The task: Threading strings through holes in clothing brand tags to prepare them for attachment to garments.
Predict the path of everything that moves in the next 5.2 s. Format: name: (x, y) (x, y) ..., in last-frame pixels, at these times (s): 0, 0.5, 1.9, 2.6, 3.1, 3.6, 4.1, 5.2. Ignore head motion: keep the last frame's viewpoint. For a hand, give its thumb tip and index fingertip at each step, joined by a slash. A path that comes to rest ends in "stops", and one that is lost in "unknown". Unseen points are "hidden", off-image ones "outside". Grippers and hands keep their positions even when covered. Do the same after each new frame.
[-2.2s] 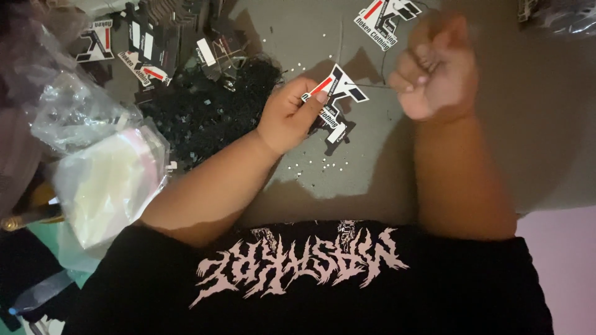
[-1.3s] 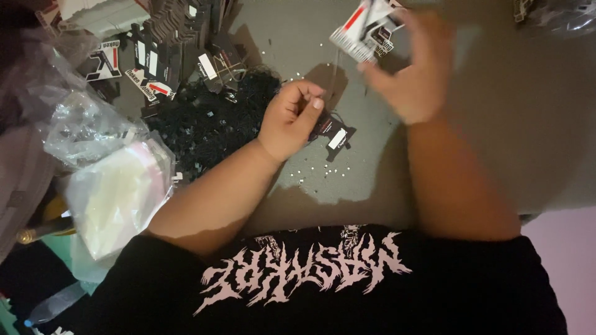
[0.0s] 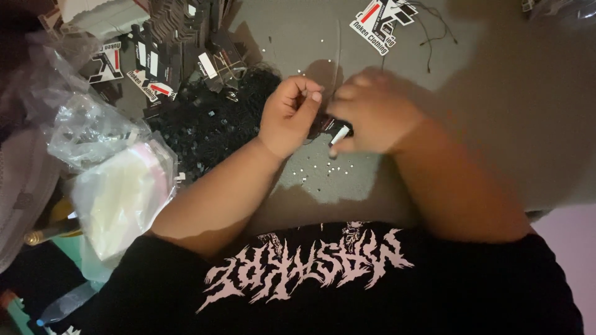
white, black and red clothing tag: (334, 130) (342, 123) (331, 80) (360, 48) (403, 23) (365, 48) (315, 91) (334, 97)
small tangle of black strings: (323, 118) (317, 129) (315, 122) (312, 123) (312, 124) (307, 74) hidden hidden
thin clear plastic strip: (337, 54) (318, 68) hidden hidden hidden hidden hidden hidden
left hand: (317, 96)/(318, 92) (318, 96)/(320, 92) (315, 91)/(318, 88) (308, 89)/(315, 95) (301, 94)/(311, 106) (311, 100)/(323, 103) (310, 106)/(322, 100) (320, 115)/(333, 113)
right hand: (333, 151)/(337, 110) (342, 135)/(342, 112) (352, 78)/(356, 86) (382, 49)/(376, 53) (438, 20)/(437, 20) (381, 55)/(383, 51) (351, 93)/(349, 110) (325, 120)/(323, 100)

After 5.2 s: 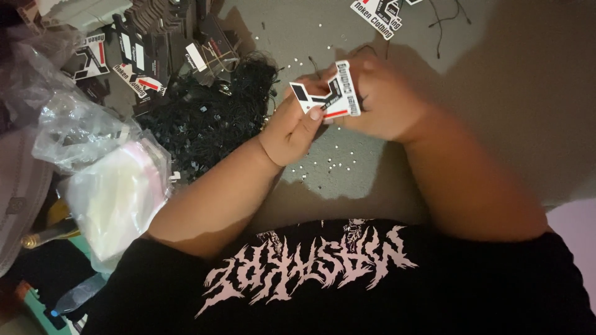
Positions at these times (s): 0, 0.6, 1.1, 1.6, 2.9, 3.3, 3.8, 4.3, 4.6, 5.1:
white, black and red clothing tag: (330, 94) (325, 89) (332, 97) (329, 99) (326, 98) (317, 99) (325, 101) (296, 79) (274, 66) (311, 77)
black tag string: hidden hidden hidden hidden (364, 59) (356, 64) (346, 71) (337, 77) (354, 54) (363, 71)
left hand: (317, 111)/(333, 107) (316, 107)/(327, 117) (323, 114)/(341, 106) (323, 114)/(335, 121) (330, 108)/(344, 112) (326, 112)/(330, 97) (332, 117)/(343, 101) (306, 97)/(318, 112) (285, 84)/(293, 110) (316, 94)/(330, 83)
right hand: (324, 115)/(321, 93) (333, 97)/(328, 98) (325, 107)/(311, 98) (329, 114)/(325, 100) (381, 37)/(385, 39) (380, 51)/(383, 51) (341, 101)/(339, 96) (357, 68)/(353, 63) (391, 29)/(396, 36) (415, 24)/(429, 25)

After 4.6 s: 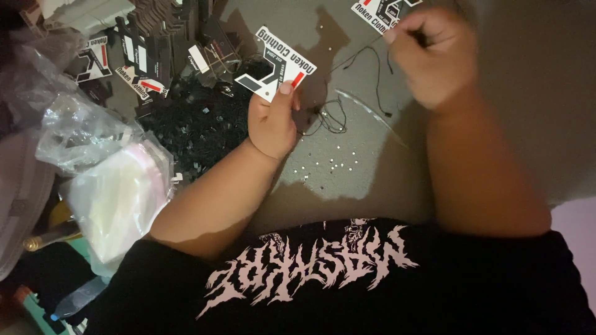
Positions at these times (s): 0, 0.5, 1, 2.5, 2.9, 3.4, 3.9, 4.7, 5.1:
white, black and red clothing tag: (275, 68) (312, 78) (324, 91) (339, 112) (339, 112) (339, 109) (343, 111) stops
black tag string: (354, 56) (363, 72) (369, 86) hidden hidden (344, 86) (344, 83) (343, 79) (349, 83)
left hand: (285, 85)/(293, 112) (317, 95)/(330, 84) (326, 109)/(337, 104) (328, 107)/(322, 98) (329, 107)/(322, 98) (330, 105)/(321, 99) (334, 110)/(326, 101) (334, 110)/(327, 93) (330, 107)/(326, 91)
right hand: (390, 31)/(394, 38) (414, 25)/(427, 27) (398, 40)/(409, 34) (346, 91)/(340, 95) (345, 99)/(341, 97) (352, 88)/(338, 90) (343, 93)/(342, 94) (347, 93)/(341, 83) (366, 60)/(365, 56)

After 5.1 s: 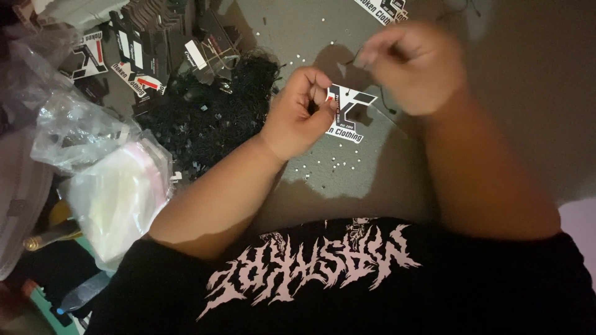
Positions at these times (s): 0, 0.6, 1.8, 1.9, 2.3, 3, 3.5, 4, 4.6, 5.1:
white, black and red clothing tag: (346, 113) (336, 99) (391, 7) (389, 6) (384, 12) stops
rubber-banded stack of tags: (210, 53) (210, 53) (210, 53) (210, 53) (210, 53) (210, 53) (210, 53) (215, 49) (211, 33) (246, 44)
black tag string: (370, 42) (370, 42) (370, 42) (370, 42) (370, 42) (369, 61) (360, 54) stops
black tag string: (352, 78) (365, 76) (393, 48) (393, 48) (393, 48) hidden hidden hidden hidden hidden
small tangle of black strings: hidden (321, 128) (330, 115) (329, 115) (330, 114) (336, 129) (327, 124) stops
left hand: (332, 104)/(328, 88) (322, 90)/(315, 85) (316, 84)/(306, 87) (316, 85)/(308, 86) (317, 86)/(309, 88) (341, 140)/(347, 121) (319, 103)/(311, 90) (241, 57)/(202, 30) (227, 29)/(202, 9) (219, 43)/(244, 16)
right hand: (370, 54)/(369, 51) (371, 77)/(374, 42) (396, 18)/(445, 16) (392, 24)/(436, 13) (392, 28)/outside (369, 55)/(371, 54) (362, 50)/(362, 51) (362, 60)/(361, 61) (353, 70)/(355, 55) (344, 83)/(352, 39)

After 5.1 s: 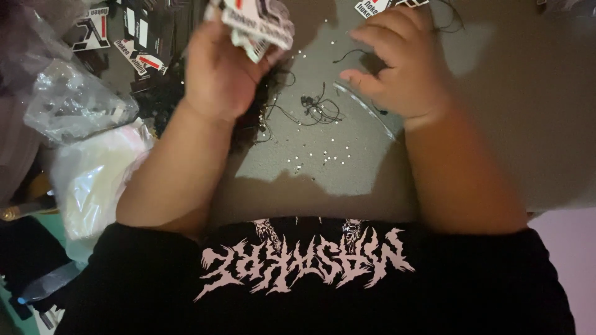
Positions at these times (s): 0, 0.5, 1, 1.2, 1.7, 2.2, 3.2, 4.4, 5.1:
rubber-banded stack of tags: (253, 26) (306, 52) (301, 63) (304, 67) (306, 67) (292, 59) (301, 64) (298, 63) (283, 57)
loose bunch of clothing tags: hidden hidden hidden hidden hidden (343, 68) (344, 84) (347, 75) (352, 64)
left hand: (227, 20)/outside (309, 80)/(308, 46) (294, 57)/(316, 54) (301, 62)/(320, 59) (305, 69)/(326, 67) (304, 87)/(304, 52) (309, 100)/(313, 68) (307, 81)/(318, 61) (302, 81)/(301, 62)
right hand: (343, 77)/(354, 36) (334, 92)/(347, 27) (338, 92)/(341, 36) (340, 89)/(353, 47) (336, 94)/(337, 42) (350, 80)/(364, 50) (336, 100)/(345, 71) (342, 99)/(341, 72) (344, 82)/(335, 56)

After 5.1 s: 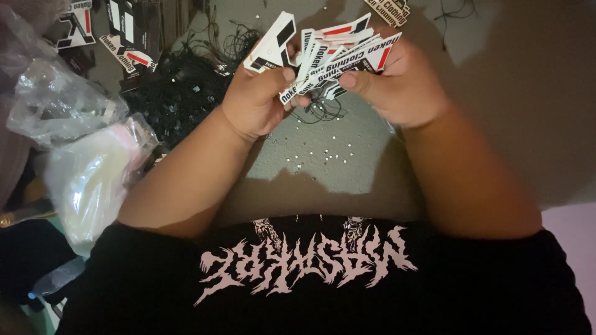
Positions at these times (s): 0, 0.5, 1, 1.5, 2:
rubber-banded stack of tags: (275, 52) (277, 55) (203, 12) (200, 14) (196, 16)
loose bunch of clothing tags: (348, 60) (351, 47) (376, 28) (360, 35) (327, 68)
left hand: (296, 77)/(295, 56) (302, 89)/(302, 51) (234, 30)/outside (225, 20)/outside (320, 89)/(332, 67)
right hand: (340, 79)/(330, 50) (347, 70)/(330, 42) (378, 36)/(375, 9) (350, 57)/(372, 11) (328, 94)/(338, 37)

